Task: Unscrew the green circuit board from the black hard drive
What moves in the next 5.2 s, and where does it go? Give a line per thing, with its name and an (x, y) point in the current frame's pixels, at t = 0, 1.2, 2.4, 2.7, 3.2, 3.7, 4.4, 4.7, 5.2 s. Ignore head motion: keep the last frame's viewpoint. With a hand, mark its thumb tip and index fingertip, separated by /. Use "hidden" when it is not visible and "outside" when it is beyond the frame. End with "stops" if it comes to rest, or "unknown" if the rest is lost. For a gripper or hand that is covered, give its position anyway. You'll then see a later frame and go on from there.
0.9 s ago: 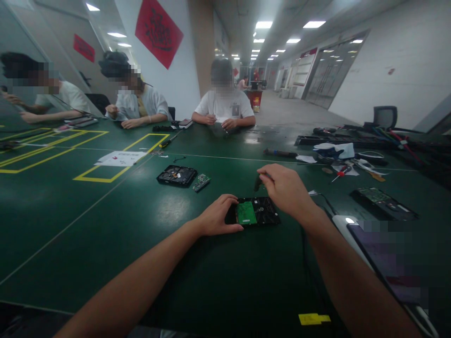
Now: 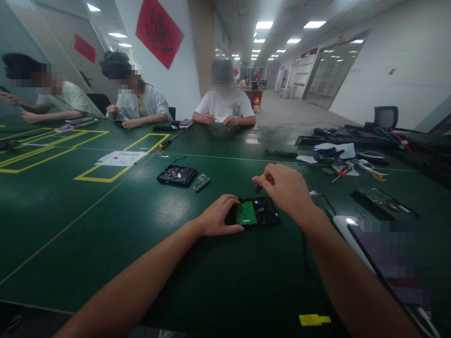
right hand: (255, 176)/(266, 182) (254, 176)/(256, 176) (259, 175)/(258, 174) (257, 176)/(258, 174) (258, 177)/(259, 171) (258, 178)/(258, 176) stops

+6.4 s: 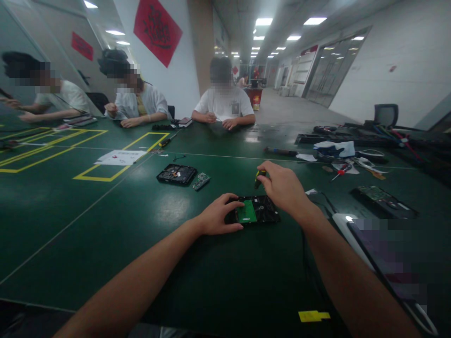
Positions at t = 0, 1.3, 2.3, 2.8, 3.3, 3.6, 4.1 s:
right hand: (261, 176)/(257, 171) (251, 177)/(257, 175) stops

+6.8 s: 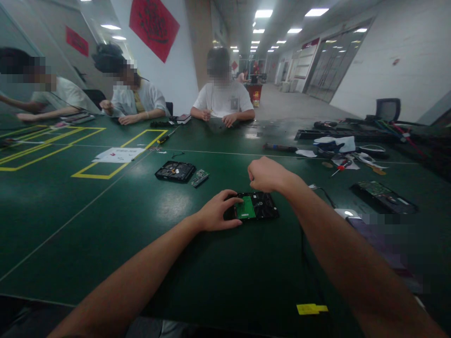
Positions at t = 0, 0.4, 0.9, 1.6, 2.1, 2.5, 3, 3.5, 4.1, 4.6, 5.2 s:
right hand: (256, 182)/(254, 181) (253, 176)/(257, 174) (250, 179)/(250, 172) (256, 174)/(257, 176) (255, 173)/(257, 175) (255, 174)/(257, 175) (255, 175)/(257, 177) (255, 172)/(256, 174) (251, 177)/(254, 174) (248, 177)/(251, 177) (250, 173)/(257, 172)

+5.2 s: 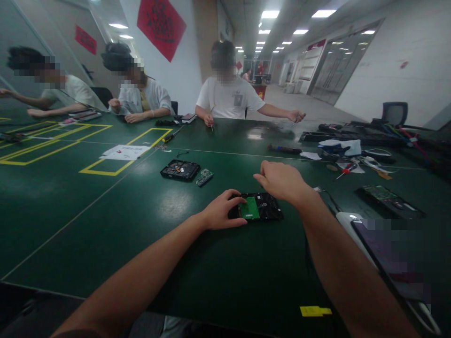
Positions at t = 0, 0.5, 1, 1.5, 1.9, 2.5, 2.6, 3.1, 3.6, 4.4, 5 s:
left hand: (245, 224)/(248, 202) (246, 224)/(249, 202) (245, 224)/(249, 202) (246, 224)/(247, 198) (245, 224)/(245, 198) (245, 224)/(244, 199) (245, 224)/(245, 199) (246, 225)/(245, 199) (245, 224)/(245, 199) (241, 207)/(243, 200) (237, 199)/(235, 203)
right hand: (256, 174)/(263, 173) (253, 178)/(257, 167) (257, 172)/(252, 171) (263, 170)/(260, 174) (264, 172)/(260, 170) (267, 170)/(257, 167) (263, 170)/(257, 168) (264, 169)/(259, 167) (263, 171)/(257, 167) (264, 170)/(261, 167) (264, 169)/(257, 167)

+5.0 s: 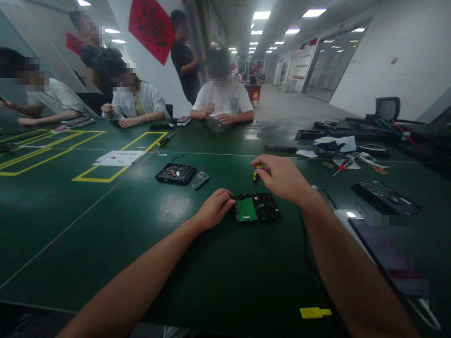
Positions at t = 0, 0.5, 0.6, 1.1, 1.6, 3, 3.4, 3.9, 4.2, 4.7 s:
left hand: (234, 200)/(231, 205) (231, 199)/(233, 202) (231, 198)/(232, 202) (233, 204)/(234, 205) (233, 205)/(236, 205) (240, 213)/(244, 202) (242, 224)/(247, 204) stops

